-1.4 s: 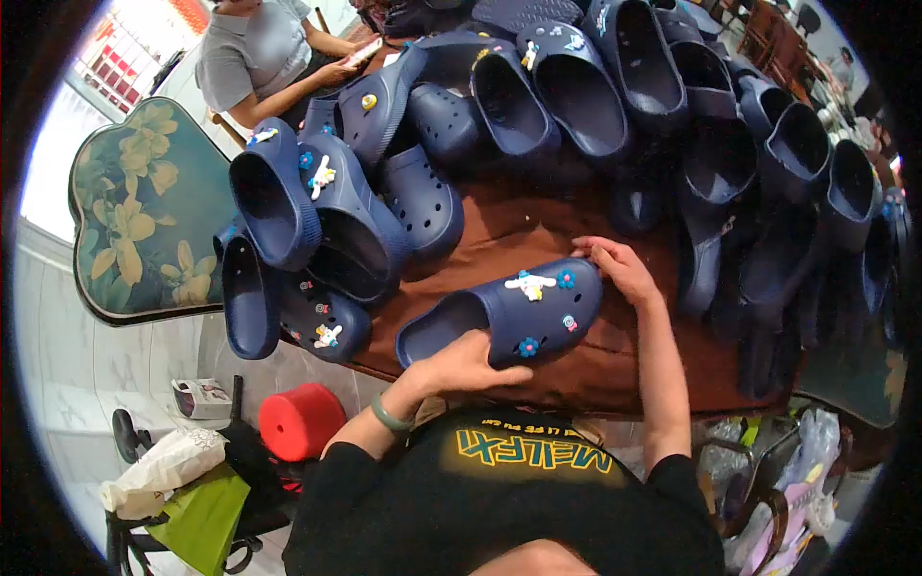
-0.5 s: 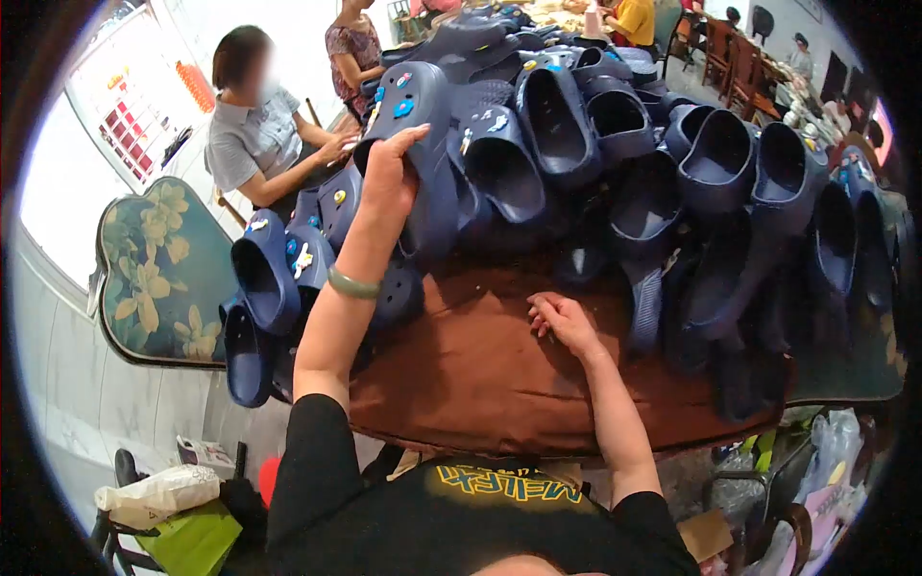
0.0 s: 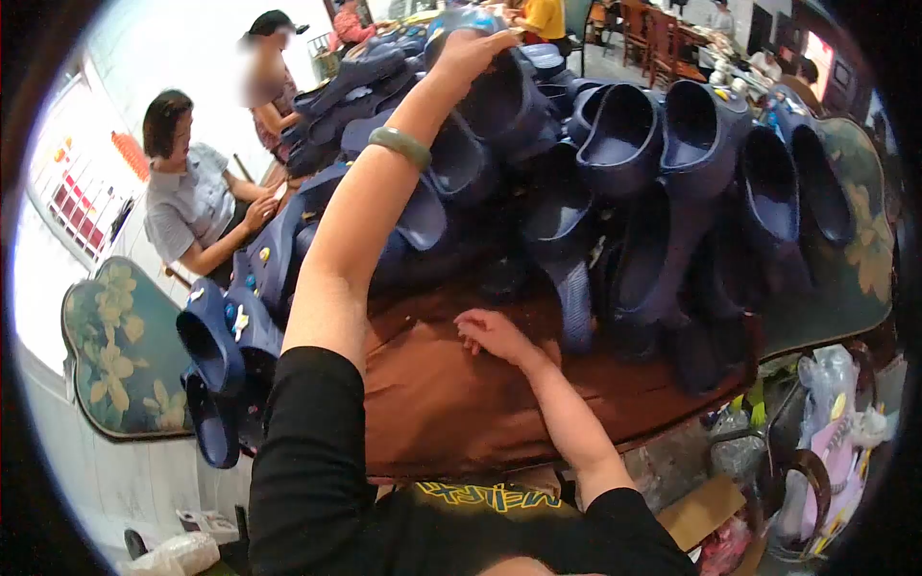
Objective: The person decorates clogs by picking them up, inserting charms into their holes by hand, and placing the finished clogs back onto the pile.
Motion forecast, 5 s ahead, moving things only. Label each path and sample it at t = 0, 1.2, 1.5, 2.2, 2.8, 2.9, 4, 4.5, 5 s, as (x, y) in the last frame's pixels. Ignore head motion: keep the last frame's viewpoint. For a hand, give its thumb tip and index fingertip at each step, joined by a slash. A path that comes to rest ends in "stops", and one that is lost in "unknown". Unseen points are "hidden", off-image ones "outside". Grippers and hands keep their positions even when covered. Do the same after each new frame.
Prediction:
navy clog with assorted charms: (699, 137) (716, 113) (542, 269) (424, 397) (415, 395) (419, 398) (425, 397) (420, 395) (417, 399)
white bunny charm: hidden hidden (528, 202) (439, 362) (436, 358) (441, 344) (471, 351) (461, 327) (492, 304)
black and white cartoon charm: hidden (739, 27) (601, 227) (474, 389) hidden hidden (483, 391) (476, 389) (470, 398)
lavender bear charm: hidden (738, 46) (579, 269) (458, 409) (463, 406) (464, 406) (468, 408) (460, 406) (455, 415)
yellow square charm: hidden (720, 61) (541, 293) (437, 422) (445, 415) (446, 416) (449, 418) (443, 415) (437, 424)
left hand: (513, 37)/(505, 54) (733, 207)/(731, 168) (494, 381)/(515, 343) (441, 407)/(446, 389) (453, 403)/(463, 394) (453, 403)/(462, 395) (456, 407)/(469, 393) (453, 405)/(465, 393) (447, 412)/(461, 397)
right hand: (460, 325)/(454, 324) (458, 325)/(453, 325) (503, 272)/(474, 279) (470, 356)/(453, 349) (434, 357)/(435, 353) (436, 347)/(439, 350) (458, 362)/(457, 347) (451, 339)/(457, 329) (480, 307)/(489, 317)

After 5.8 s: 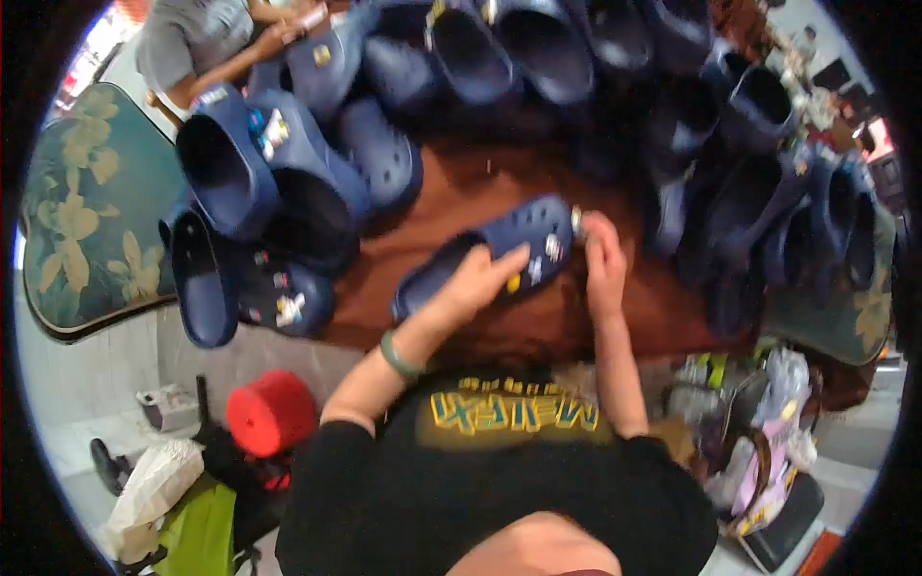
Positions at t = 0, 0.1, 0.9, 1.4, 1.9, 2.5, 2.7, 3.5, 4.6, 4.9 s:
lavender bear charm: (534, 269) (534, 270) (531, 265) (534, 267) (532, 258) (531, 260) (528, 259) hidden (522, 285) (523, 286)
left hand: (528, 252)/(536, 241) (526, 247)/(534, 243) (521, 264)/(527, 241) (523, 264)/(525, 256) (527, 257)/(530, 243) (522, 255)/(528, 248) (522, 255)/(526, 244) (523, 271)/(511, 248) (506, 258)/(507, 257) (519, 266)/(506, 268)
right hand: (592, 236)/(582, 225) (577, 246)/(577, 227) (538, 236)/(535, 220) (548, 235)/(539, 228) (586, 195)/(566, 198) (522, 272)/(530, 251) (524, 266)/(528, 249) (526, 283)/(523, 263) (501, 278)/(515, 262) (507, 278)/(519, 264)

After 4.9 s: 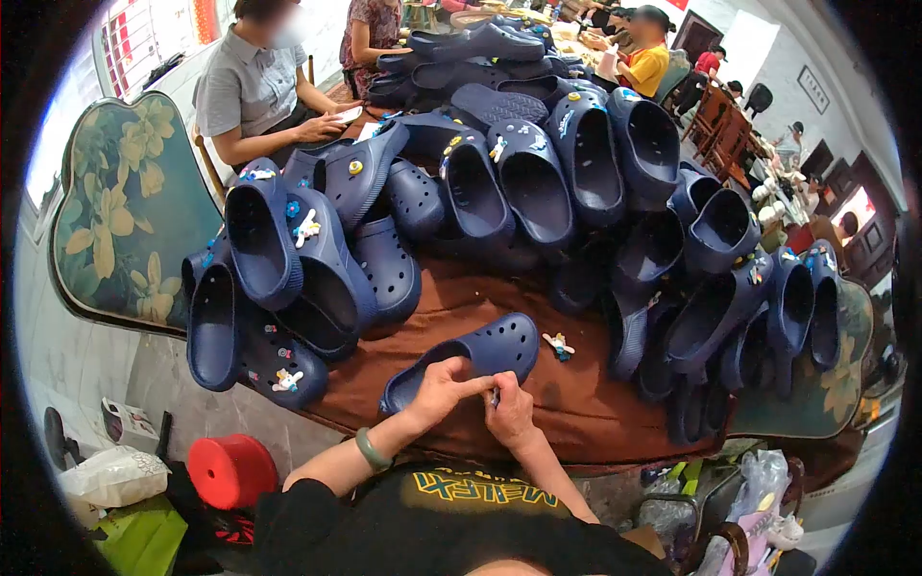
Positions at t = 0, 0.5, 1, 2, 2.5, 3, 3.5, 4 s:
white bunny charm: (558, 344) (558, 344) (558, 344) (558, 344) (558, 344) (556, 342) (491, 323) (481, 331)
lavender bear charm: (494, 397) (494, 397) (491, 398) (484, 400) (550, 389) (547, 375) hidden hidden
yellow square charm: (487, 384) (486, 385) (483, 384) (476, 381) (539, 376) stops
left hand: (492, 379)/(481, 381) (484, 372)/(488, 369) (485, 369)/(485, 372) (481, 363)/(470, 381) (489, 362)/(491, 367) (491, 366)/(490, 361) (492, 368)/(490, 362) (491, 370)/(485, 370)
right hand: (481, 390)/(492, 379) (480, 392)/(491, 379) (476, 390)/(485, 381) (475, 387)/(485, 390) (535, 380)/(548, 385) (554, 352)/(563, 338) (501, 329)/(500, 317) (516, 340)/(488, 333)

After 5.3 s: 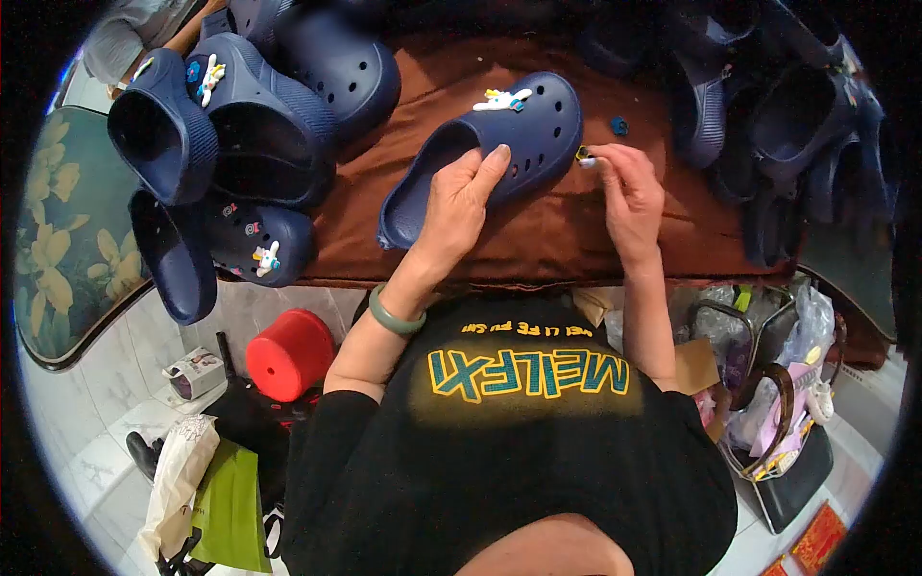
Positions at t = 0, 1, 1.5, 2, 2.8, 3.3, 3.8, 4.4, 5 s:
navy clog with assorted charms: (484, 153) (484, 149) (497, 147) (489, 149) (481, 151) (473, 137) (467, 159) (473, 153) (473, 155)
white bunny charm: (503, 99) (501, 98) (511, 98) (507, 98) (500, 97) (490, 84) (499, 107) stops
black and white cartoon charm: hidden (624, 172) (624, 172) (621, 172) (542, 160) (541, 148) (535, 177) stops
lavender bear charm: (588, 161) (512, 166) (516, 169) (517, 168) (515, 167) (514, 158) hidden hidden hidden
left hand: (500, 152)/(487, 189) (522, 165)/(507, 179) (525, 170)/(508, 169) (524, 171)/(510, 163) (521, 168)/(526, 157) (522, 160)/(518, 153) (528, 181)/(511, 160) (516, 180)/(516, 150) (521, 182)/(518, 144)
right hand: (599, 162)/(594, 150) (516, 165)/(529, 160) (559, 193)/(556, 169) (618, 182)/(629, 170) (532, 198)/(536, 170) (547, 179)/(548, 167) (531, 185)/(550, 98) (538, 174)/(551, 108) (622, 158)/(633, 140)

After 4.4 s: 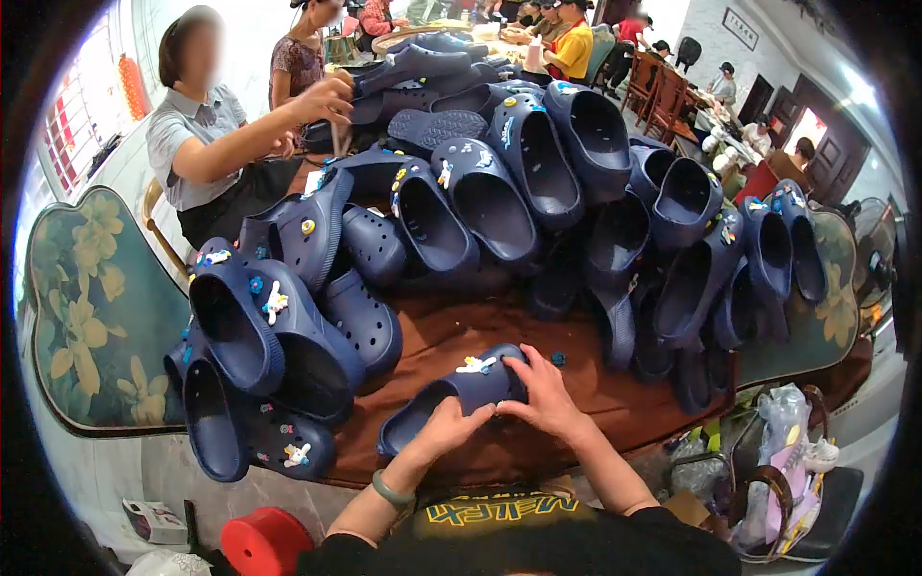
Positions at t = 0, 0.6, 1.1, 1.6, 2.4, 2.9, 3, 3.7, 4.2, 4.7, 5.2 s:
blue flower charm: (558, 359) (559, 371) (560, 382) (513, 369) (517, 355) (500, 357) stops
right hand: (503, 405)/(508, 360) (562, 380)/(567, 366) (559, 390)/(559, 377) (519, 373)/(519, 363) (525, 362)/(521, 352) (514, 362)/(506, 352) (518, 367)/(507, 354) (518, 362)/(506, 354) (517, 366)/(507, 352) (560, 402)/(559, 388) (535, 404)/(539, 383)

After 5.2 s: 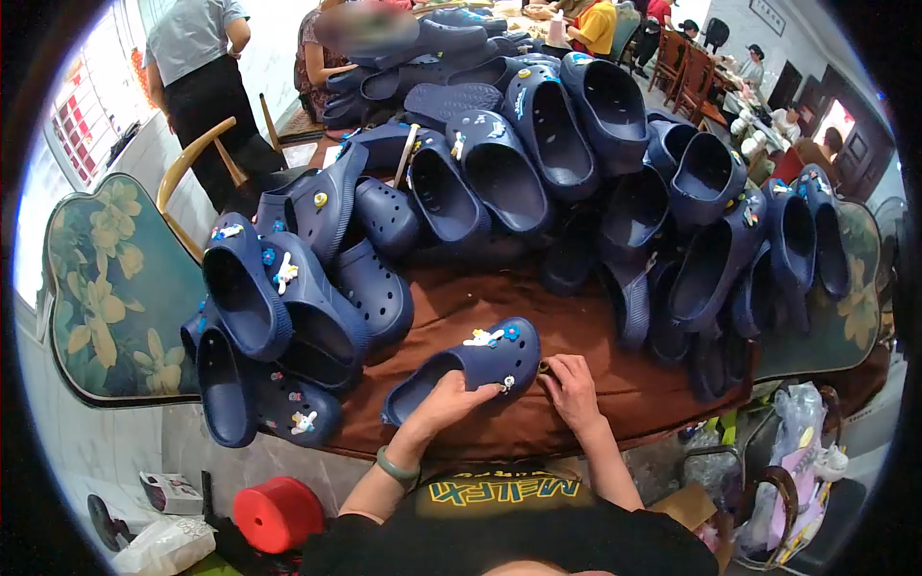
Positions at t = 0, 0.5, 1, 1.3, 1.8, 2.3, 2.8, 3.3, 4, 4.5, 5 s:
navy clog with assorted charms: (465, 370) (466, 367) (464, 367) (464, 367) (463, 372) (464, 371) (465, 369) (460, 374) (396, 191) (384, 209) (383, 224)
white bunny charm: (484, 338) (484, 336) (483, 336) (482, 334) (483, 336) (485, 336) (482, 336) (483, 336) (407, 249) (353, 186) (350, 205)
blue flower charm: (511, 333) (510, 330) (510, 331) (509, 329) (510, 330) (510, 330) (510, 332) (512, 330) (421, 231) (358, 162) (354, 181)
black and white cartoon charm: (507, 383) (507, 381) (508, 381) (505, 379) (509, 380) (508, 380) (506, 381) (509, 381) (406, 147) (400, 176) (396, 189)
lavender bear charm: hidden hidden hidden (485, 385) (486, 386) (488, 387) hidden hidden (394, 174) (397, 192) (395, 206)
yellow square charm: (543, 367) (543, 361) (519, 357) (516, 359) (521, 360) (514, 363) (518, 360) (519, 362) (396, 125) (388, 160) (383, 176)
left hand: (497, 390)/(495, 365) (496, 386)/(495, 363) (496, 389)/(497, 372) (496, 385)/(496, 373) (494, 385)/(496, 376) (496, 391)/(493, 364) (498, 384)/(504, 358) (495, 383)/(495, 379) (411, 188)/(404, 162) (400, 192)/(400, 188) (406, 240)/(378, 229)
right hand: (544, 381)/(548, 359) (542, 368)/(546, 357) (526, 374)/(519, 363) (523, 385)/(513, 367) (523, 365)/(525, 340) (508, 364)/(517, 314) (516, 364)/(527, 320) (533, 351)/(539, 327) (537, 355)/(537, 343) (532, 362)/(532, 353) (528, 362)/(529, 354)

